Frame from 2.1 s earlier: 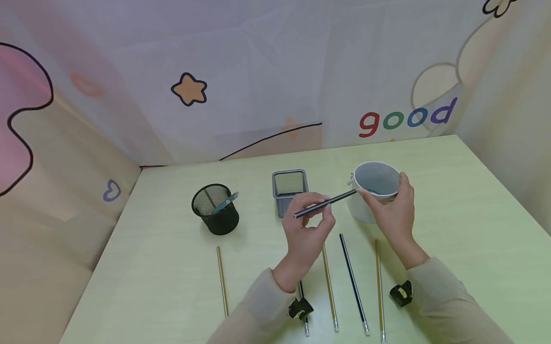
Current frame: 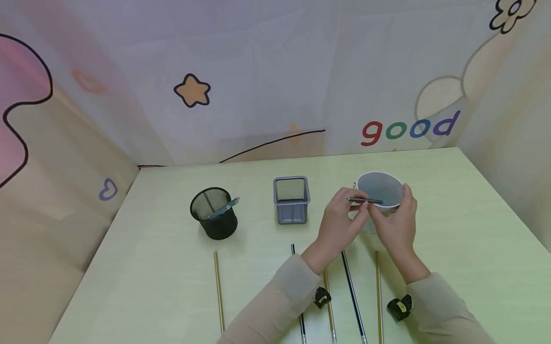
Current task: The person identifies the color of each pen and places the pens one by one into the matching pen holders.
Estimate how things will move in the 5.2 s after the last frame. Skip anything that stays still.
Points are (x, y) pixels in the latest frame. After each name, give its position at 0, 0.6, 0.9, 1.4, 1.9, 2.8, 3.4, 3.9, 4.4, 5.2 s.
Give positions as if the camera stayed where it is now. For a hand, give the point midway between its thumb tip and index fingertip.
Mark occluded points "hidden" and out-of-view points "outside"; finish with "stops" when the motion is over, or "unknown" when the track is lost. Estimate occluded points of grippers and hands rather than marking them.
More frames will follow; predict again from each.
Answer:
left hand: (363, 199) (367, 199) (367, 199) (366, 199) (362, 199) (351, 204) (350, 220) (346, 234) (343, 250) (342, 256)

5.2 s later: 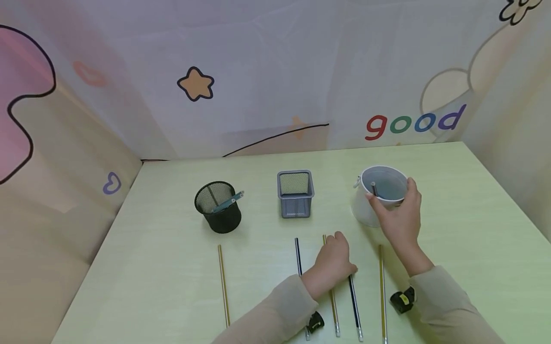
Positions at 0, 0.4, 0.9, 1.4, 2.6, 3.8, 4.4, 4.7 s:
black pencil: (353, 289) (348, 286) (340, 285) (339, 279) (340, 271) (340, 251) (338, 238) (338, 237)
left hand: (345, 251) (344, 252) (344, 252) (343, 251) (344, 242) (342, 229) (339, 224) (338, 224)

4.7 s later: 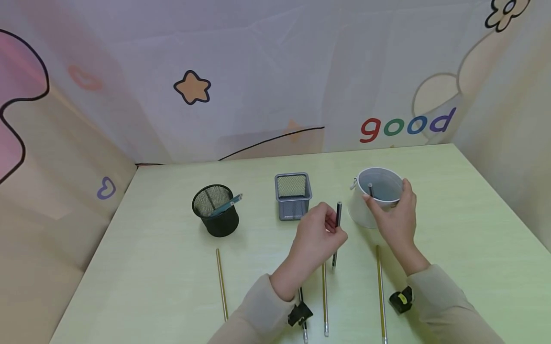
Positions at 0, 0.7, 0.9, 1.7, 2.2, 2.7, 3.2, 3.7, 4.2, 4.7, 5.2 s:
black pencil: (337, 237) (333, 218) (332, 217) (328, 202) (331, 196) (336, 196) (339, 192) (340, 188) (341, 186) (346, 185) (352, 187)
left hand: (336, 225) (328, 213) (327, 211) (322, 200) (322, 196) (327, 196) (328, 193) (329, 186) (330, 182) (334, 183) (340, 184)

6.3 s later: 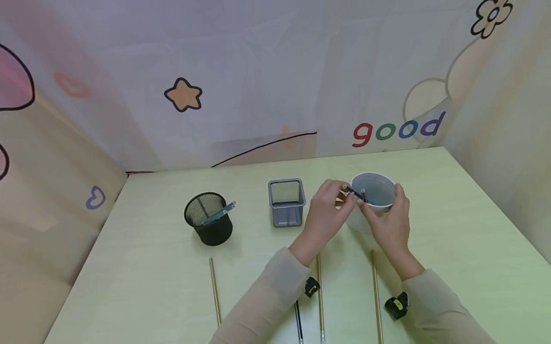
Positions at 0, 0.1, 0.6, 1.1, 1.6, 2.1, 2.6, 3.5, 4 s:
left hand: (348, 192) (350, 193) (350, 192) (352, 193) (353, 194) (351, 194) (346, 197) (336, 202) (324, 212)

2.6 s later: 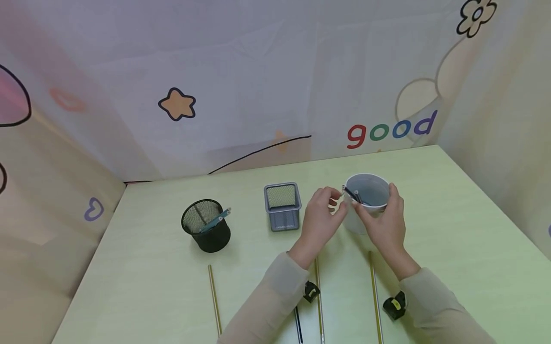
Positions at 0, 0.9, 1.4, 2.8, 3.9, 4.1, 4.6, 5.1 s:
black pencil: (296, 312) (296, 312) (296, 312) (296, 312) (292, 304) (291, 304) (288, 302) (285, 301)
left hand: (341, 198) (331, 203) (319, 214) (290, 251) (290, 261) stops

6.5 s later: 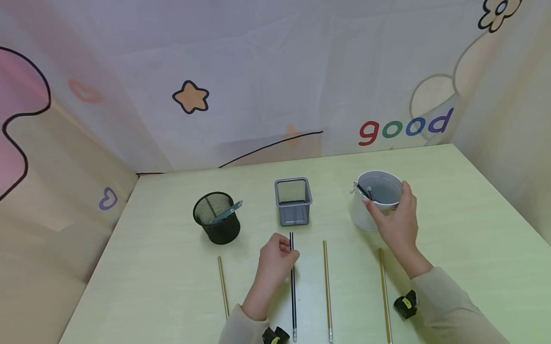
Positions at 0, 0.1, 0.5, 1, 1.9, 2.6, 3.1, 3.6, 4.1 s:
black pencil: (293, 287) (292, 286) (290, 281) (289, 272) (283, 254) (285, 235) (292, 226) (302, 214) (317, 207)
left hand: (294, 245) (294, 244) (291, 241) (286, 234) (274, 225) (271, 221) (277, 219) (285, 211) (297, 205)

